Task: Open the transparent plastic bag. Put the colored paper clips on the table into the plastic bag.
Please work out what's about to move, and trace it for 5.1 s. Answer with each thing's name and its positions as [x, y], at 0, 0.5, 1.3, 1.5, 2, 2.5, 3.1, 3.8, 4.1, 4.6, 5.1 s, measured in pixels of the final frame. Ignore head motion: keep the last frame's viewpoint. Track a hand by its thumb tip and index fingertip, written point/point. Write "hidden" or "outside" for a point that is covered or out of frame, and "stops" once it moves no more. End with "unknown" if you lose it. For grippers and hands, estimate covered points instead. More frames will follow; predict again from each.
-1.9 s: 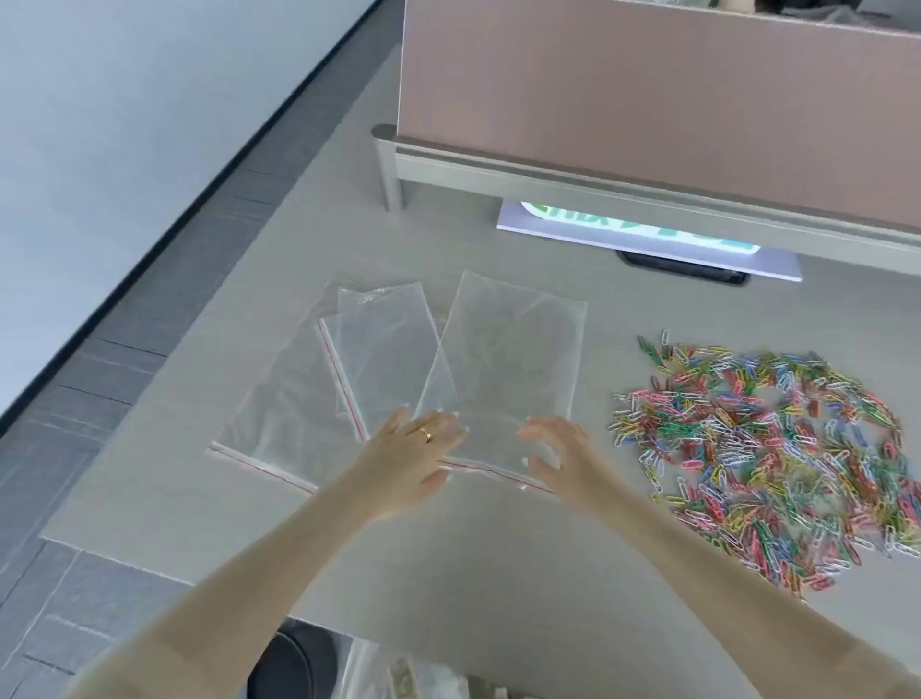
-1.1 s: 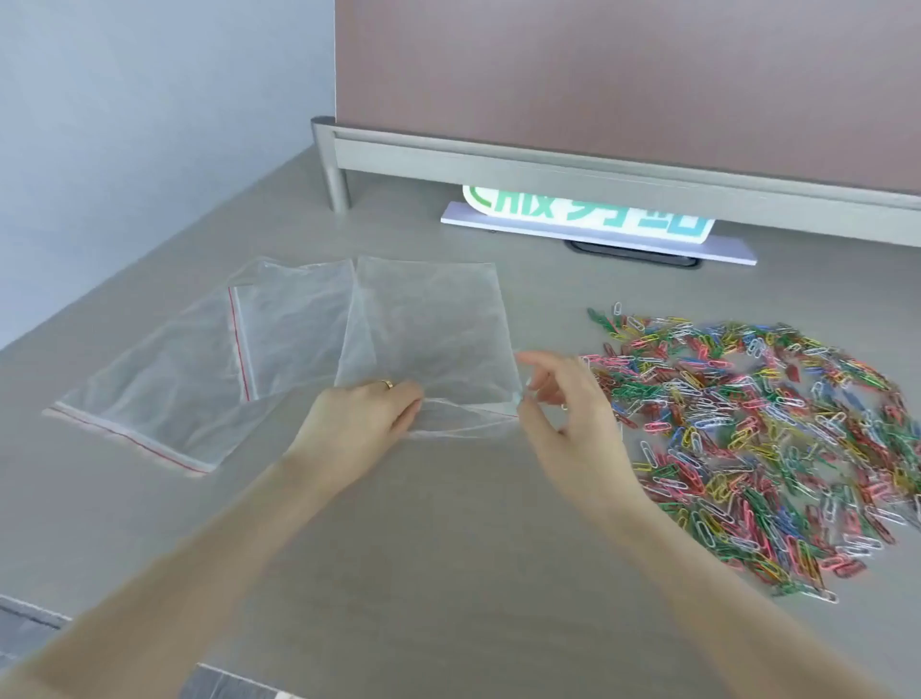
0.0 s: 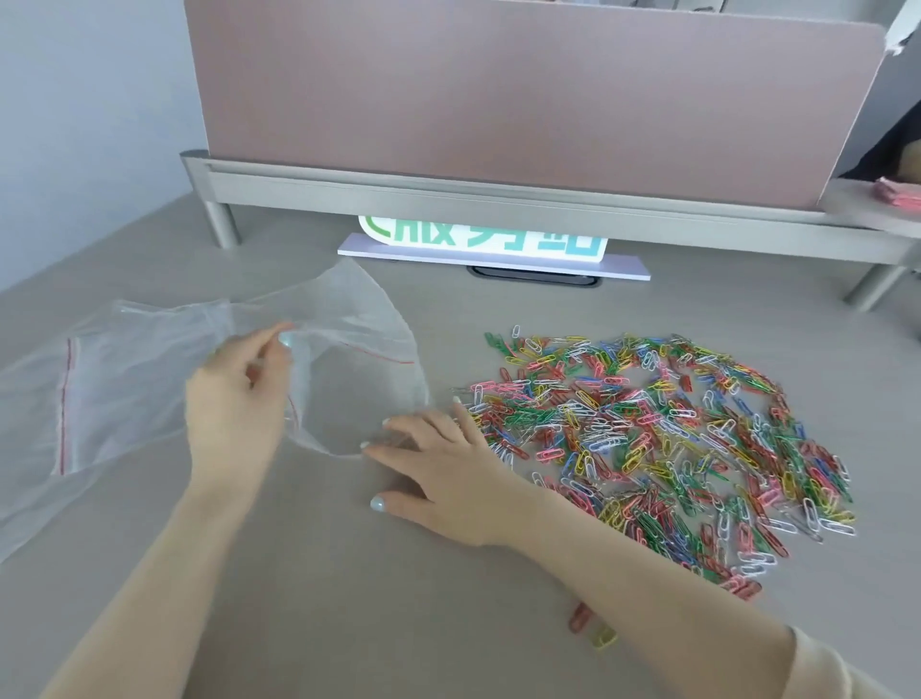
transparent zip bag: [338, 353] [324, 355] [299, 352] [300, 354] [308, 364] [300, 364] [304, 374] [309, 377] [287, 387] [302, 392] [306, 398]
handful of colored paper clips: hidden hidden hidden hidden [499, 411] [507, 394] [516, 385] [443, 387] [325, 412] [344, 427] [344, 427]
handful of colored paper clips: hidden hidden hidden hidden hidden hidden hidden hidden hidden [533, 406] [567, 411]
left hand: [271, 345]/[285, 312] [377, 437]/[389, 422] [322, 427]/[338, 361] [316, 425]/[332, 360] [324, 433]/[342, 366] [342, 427]/[343, 347] [387, 431]/[364, 338] [385, 406]/[359, 325] [382, 395]/[386, 326] [408, 407]/[405, 342] [411, 421]/[411, 356]
right hand: [375, 491]/[362, 437] [399, 473]/[376, 438] [493, 361]/[478, 356] [496, 387]/[476, 383] [493, 418]/[492, 420] [481, 401]/[493, 377] [499, 386]/[512, 394] [419, 373]/[428, 379] [387, 381]/[363, 388] [498, 409]/[507, 382] [536, 417]/[560, 382]

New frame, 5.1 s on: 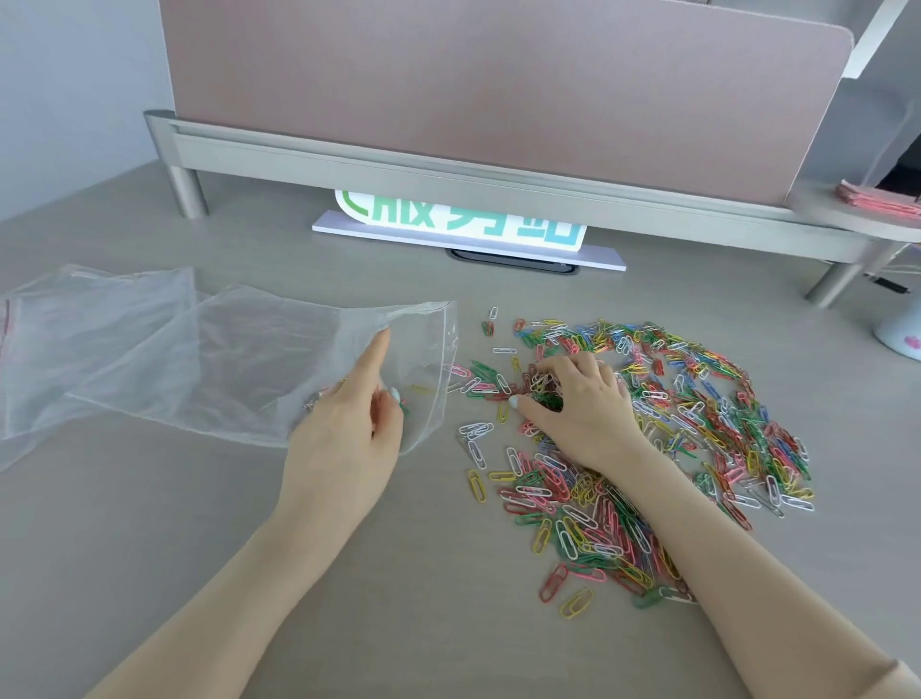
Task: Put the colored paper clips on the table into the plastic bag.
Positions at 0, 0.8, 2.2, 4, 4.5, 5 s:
transparent zip bag: [273, 366] [273, 369] [268, 363] [279, 367] [254, 352] [263, 363]
handful of colored paper clips: [543, 389] [550, 368] [295, 400] [283, 406] hidden hidden
handful of colored paper clips: hidden hidden hidden [551, 371] [304, 381] [287, 389]
left hand: [384, 391]/[386, 323] [392, 393]/[392, 323] [391, 379]/[388, 301] [394, 387]/[393, 319] [385, 375]/[383, 299] [387, 374]/[386, 304]
right hand: [512, 394]/[537, 362] [536, 359]/[548, 372] [379, 385]/[370, 397] [529, 365]/[544, 389] [377, 355]/[374, 347] [391, 378]/[373, 368]

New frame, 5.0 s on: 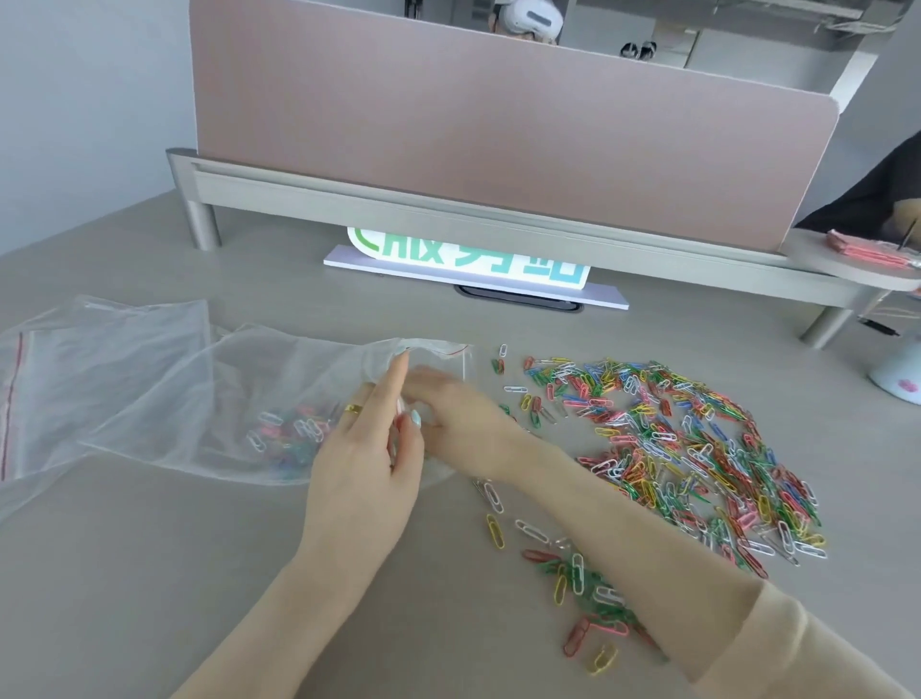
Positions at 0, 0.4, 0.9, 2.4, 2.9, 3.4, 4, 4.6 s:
transparent zip bag: [288, 406] [290, 416] [311, 425] [289, 414] [282, 410] [281, 406] [277, 413] [270, 405]
handful of colored paper clips: [590, 598] [564, 569] [560, 577] [532, 438] [441, 440] [320, 442] [399, 445] [399, 445]
handful of colored paper clips: hidden hidden hidden hidden hidden hidden [523, 436] [489, 430]
left hand: [409, 419]/[409, 348] [414, 426]/[416, 360] [415, 428]/[421, 365] [414, 426]/[416, 363] [412, 422]/[407, 349] [405, 410]/[403, 338] [371, 402]/[373, 342] [328, 388]/[317, 327]
right hand: [408, 419]/[389, 409] [518, 590]/[491, 503] [517, 628]/[492, 522] [513, 429]/[533, 445] [406, 410]/[409, 423] [384, 411]/[393, 419] [502, 348]/[495, 355] [469, 405]/[453, 394]

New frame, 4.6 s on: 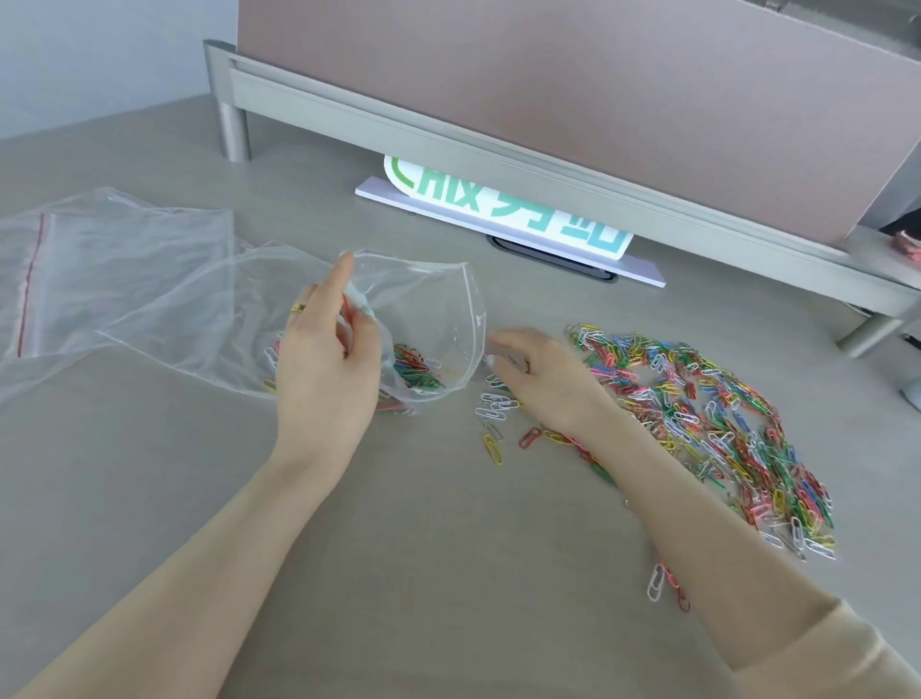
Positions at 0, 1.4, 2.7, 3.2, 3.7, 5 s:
transparent zip bag: [295, 320] [314, 333] [314, 331] [305, 333] [295, 328] [382, 289]
handful of colored paper clips: [507, 386] [536, 384] [560, 361] [459, 355] [344, 348] hidden
left hand: [356, 313]/[351, 246] [405, 348]/[416, 281] [425, 360]/[443, 295] [416, 351]/[431, 285] [419, 338]/[430, 271] [441, 321]/[440, 216]
right hand: [494, 355]/[477, 343] [509, 384]/[536, 334] [546, 359]/[551, 374] [422, 346]/[426, 340] [422, 341]/[401, 352] [534, 348]/[511, 351]

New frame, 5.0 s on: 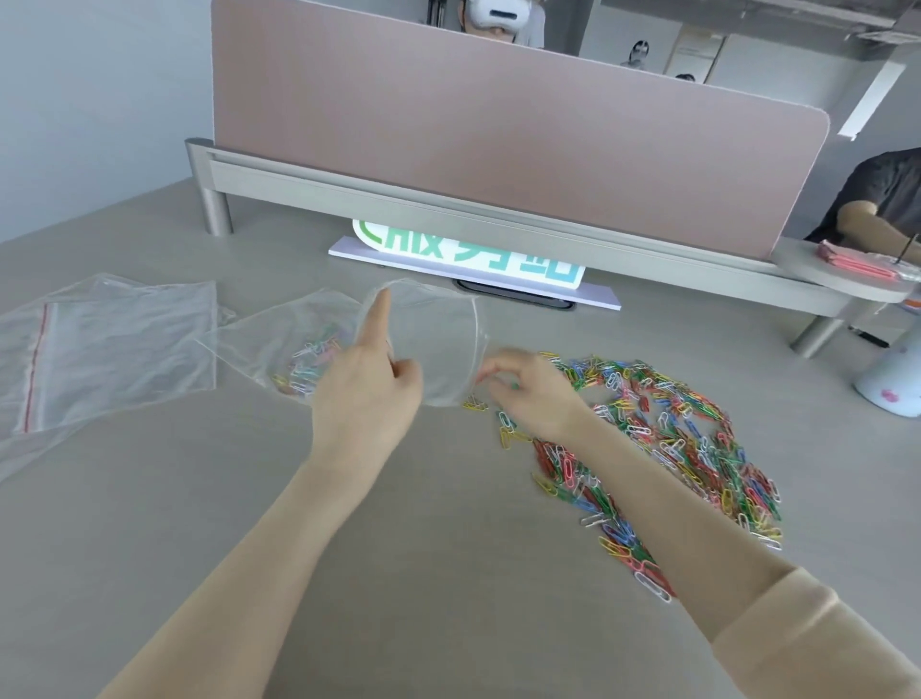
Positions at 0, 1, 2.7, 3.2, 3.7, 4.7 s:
transparent zip bag: [338, 343] [360, 356] [346, 365] [343, 356] [341, 365] [367, 366]
handful of colored paper clips: [554, 454] [540, 439] [493, 379] hidden hidden hidden
left hand: [393, 365]/[384, 276] [429, 409]/[430, 327] [462, 426]/[436, 326] [454, 413]/[432, 308] [438, 395]/[414, 297] [437, 392]/[413, 313]
right hand: [487, 379]/[467, 384] [506, 449]/[522, 390] [469, 352]/[472, 371] unknown

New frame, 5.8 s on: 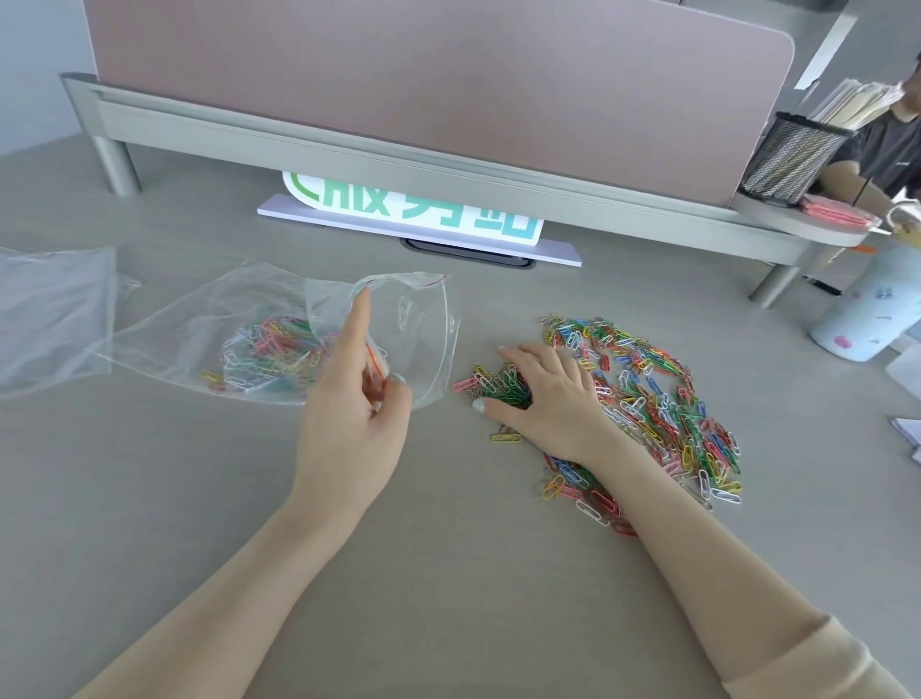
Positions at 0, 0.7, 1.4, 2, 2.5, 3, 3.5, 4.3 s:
transparent zip bag: [288, 336] [289, 338] [280, 336] [256, 314] [276, 327] [281, 331] [290, 335] [291, 338]
handful of colored paper clips: [504, 386] [516, 382] [514, 362] hidden hidden hidden hidden hidden
handful of colored paper clips: hidden hidden hidden hidden hidden [553, 413] [529, 421] [521, 399]
left hand: [390, 372]/[368, 276] [407, 388]/[400, 289] [410, 397]/[385, 291] [412, 393]/[396, 277] [418, 389]/[413, 282] [386, 367]/[387, 286] [407, 380]/[411, 300] [417, 393]/[423, 310]
right hand: [478, 396]/[497, 343] [505, 371]/[509, 374] [496, 333]/[492, 356] unknown

